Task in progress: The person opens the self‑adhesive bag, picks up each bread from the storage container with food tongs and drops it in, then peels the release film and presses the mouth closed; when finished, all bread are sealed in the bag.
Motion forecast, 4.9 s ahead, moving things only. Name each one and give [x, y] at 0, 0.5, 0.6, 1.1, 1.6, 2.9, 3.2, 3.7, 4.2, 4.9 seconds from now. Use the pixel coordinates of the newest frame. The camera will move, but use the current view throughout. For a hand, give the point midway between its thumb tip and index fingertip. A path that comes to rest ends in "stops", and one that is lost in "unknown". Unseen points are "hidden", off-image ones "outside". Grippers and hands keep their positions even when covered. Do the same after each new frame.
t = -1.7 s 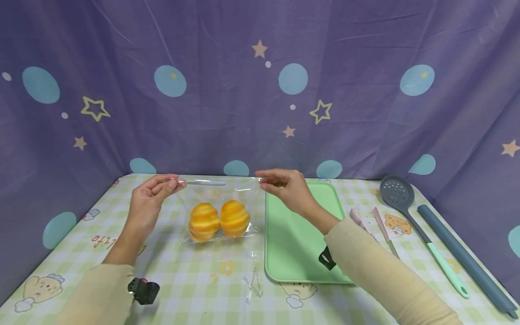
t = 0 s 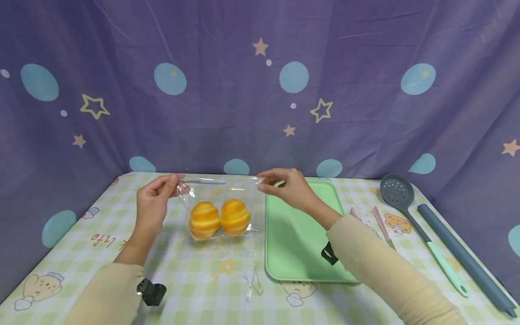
right hand: [252, 183] [214, 178] [205, 178] [184, 189] [188, 185] [218, 197] [232, 195] [241, 195] [253, 195] [251, 189]

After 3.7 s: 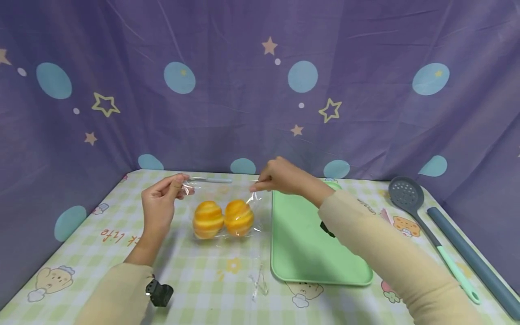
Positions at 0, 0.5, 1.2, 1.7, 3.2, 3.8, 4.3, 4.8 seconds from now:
clear plastic bag with two breads: [224, 214] [224, 213] [225, 212] [225, 211] [216, 228] [216, 232] stops
left hand: [179, 176] [179, 174] [182, 181] [182, 180] [183, 188] [187, 194] [194, 201] [195, 229]
right hand: [248, 194] [259, 195] [258, 189] [260, 189] [248, 194] [248, 200] [237, 217] [235, 234]

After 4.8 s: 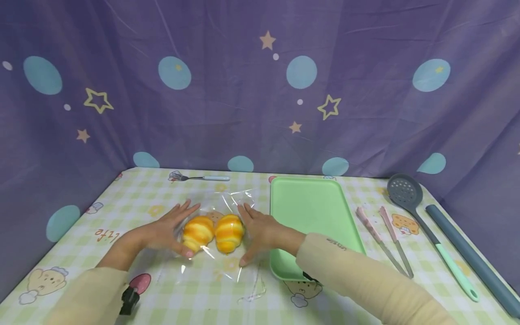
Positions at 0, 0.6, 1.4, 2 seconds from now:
left hand: [192, 228] [194, 228] [198, 202] [199, 190]
right hand: [232, 233] [233, 233] [250, 206] [297, 183]

